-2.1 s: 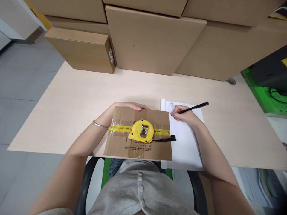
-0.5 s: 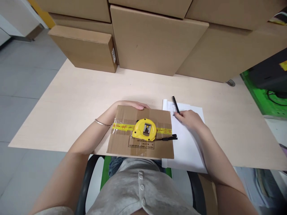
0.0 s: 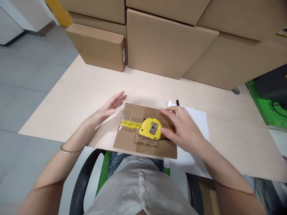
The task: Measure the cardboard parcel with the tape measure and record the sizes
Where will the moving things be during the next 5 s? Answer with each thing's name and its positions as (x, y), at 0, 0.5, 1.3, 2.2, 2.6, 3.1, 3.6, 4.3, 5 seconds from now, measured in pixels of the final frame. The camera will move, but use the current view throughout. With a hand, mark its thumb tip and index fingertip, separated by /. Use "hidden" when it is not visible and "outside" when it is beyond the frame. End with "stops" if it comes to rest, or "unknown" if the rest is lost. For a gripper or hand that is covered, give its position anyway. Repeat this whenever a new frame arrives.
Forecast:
small cardboard parcel with yellow tape: (147, 130) (146, 131) (147, 130) (148, 131) (148, 132) (147, 132) (147, 129) (163, 121) (163, 121)
yellow tape measure: (151, 128) (145, 126) (183, 131) (193, 133) (195, 135) (176, 121) (195, 125) (278, 123) (152, 110)
left hand: (115, 109)/(124, 92) (123, 135)/(123, 101) (122, 131)/(132, 119) unknown
right hand: (161, 125)/(161, 113) (135, 135)/(140, 118) (176, 136)/(173, 125) (185, 137)/(183, 129) (184, 140)/(184, 132) (166, 125)/(173, 117) (190, 121)/(190, 125) (260, 116)/(266, 117) (144, 118)/(145, 108)

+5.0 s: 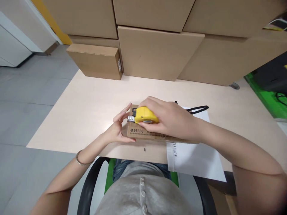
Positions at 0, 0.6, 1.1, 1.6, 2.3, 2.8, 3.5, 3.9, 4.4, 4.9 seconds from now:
small cardboard parcel with yellow tape: (161, 124) (161, 124) (160, 124) (149, 126) (163, 133) (163, 130) (160, 130) (139, 124) (146, 130) (153, 137)
yellow tape measure: (146, 115) (219, 123) (221, 124) (184, 104) (163, 96) (193, 102) (194, 102) (200, 99) (209, 119) (156, 135)
left hand: (134, 145)/(126, 113) (132, 144)/(129, 118) (133, 144)/(122, 111) (132, 159)/(126, 127) (152, 124)/(147, 93) (151, 124)/(157, 103) (147, 124)/(145, 93) (123, 109)/(129, 99) unknown
right hand: (139, 123)/(140, 114) (209, 129)/(208, 121) (207, 131)/(207, 120) (174, 111)/(178, 100) (154, 103)/(158, 92) (183, 110)/(186, 100) (184, 107)/(188, 98) (191, 101)/(197, 95) (213, 122)/(201, 107) (152, 133)/(153, 127)

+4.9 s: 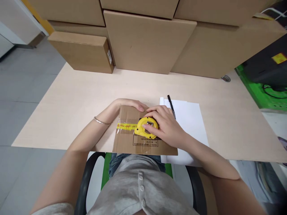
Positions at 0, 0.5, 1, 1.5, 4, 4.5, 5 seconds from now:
black pen: (171, 106) (172, 105) (193, 106) (193, 109) (192, 107) stops
left hand: (143, 112)/(148, 114) (144, 113)/(158, 111) (143, 111)/(157, 112) (143, 112)/(158, 112) (140, 109)/(153, 106) unknown
right hand: (142, 126)/(144, 120) (172, 113)/(180, 119) (170, 111)/(176, 112) (170, 112)/(179, 113) stops

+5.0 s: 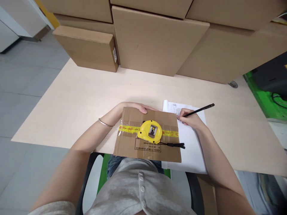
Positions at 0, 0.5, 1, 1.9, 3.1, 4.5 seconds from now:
yellow tape measure: (151, 131) (151, 131) (151, 131) (127, 127) (197, 133) (192, 118)
black pen: (196, 111) (193, 108) (179, 109) stops
right hand: (175, 117)/(184, 118) (175, 114)/(185, 119) (186, 108)/(189, 114) (125, 134)/(117, 121) (193, 139)/(190, 130) (187, 115)/(189, 116)

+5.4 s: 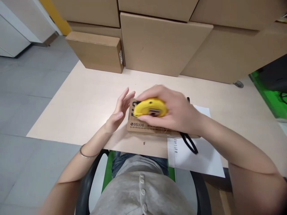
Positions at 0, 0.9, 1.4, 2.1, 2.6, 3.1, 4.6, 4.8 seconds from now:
small cardboard parcel with yellow tape: (162, 121) (156, 117) (159, 114) (157, 118) (156, 124) (162, 125) (161, 124) (160, 125)
yellow tape measure: (151, 109) (170, 113) (214, 115) (165, 110) (173, 87) (160, 91) (196, 98) (190, 98)
left hand: (122, 115)/(130, 92) (128, 112)/(132, 103) (130, 112)/(132, 103) (114, 116)/(130, 105) (133, 138)/(139, 116) (148, 114)/(150, 86) (147, 113)/(142, 82) (145, 112)/(142, 84)
right hand: (144, 116)/(139, 103) (161, 118)/(154, 107) (202, 122)/(206, 111) (160, 118)/(162, 106) (163, 95)/(172, 87) (152, 100)/(152, 82) (185, 108)/(186, 92) (179, 107)/(181, 90)

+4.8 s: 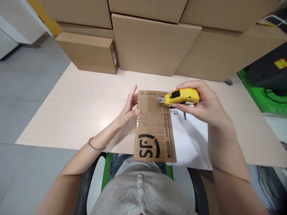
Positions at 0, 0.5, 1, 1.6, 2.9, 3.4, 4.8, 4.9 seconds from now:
small cardboard parcel with yellow tape: (154, 124) (128, 118) (141, 134) stops
yellow tape measure: (182, 97) (196, 94) (146, 137) (147, 129) stops
black pen: (184, 112) (184, 112) (184, 112) (185, 107) (201, 112) (200, 111) (200, 111) (199, 110)
left hand: (140, 112)/(136, 85) (115, 102)/(121, 93) (146, 116)/(158, 115) stops
right hand: (172, 106)/(174, 90) (188, 95)/(190, 80) (141, 141)/(140, 125) (180, 102)/(186, 110) (176, 113)/(186, 115) (176, 113)/(186, 116) (177, 116)/(186, 117) (177, 115)/(186, 117)

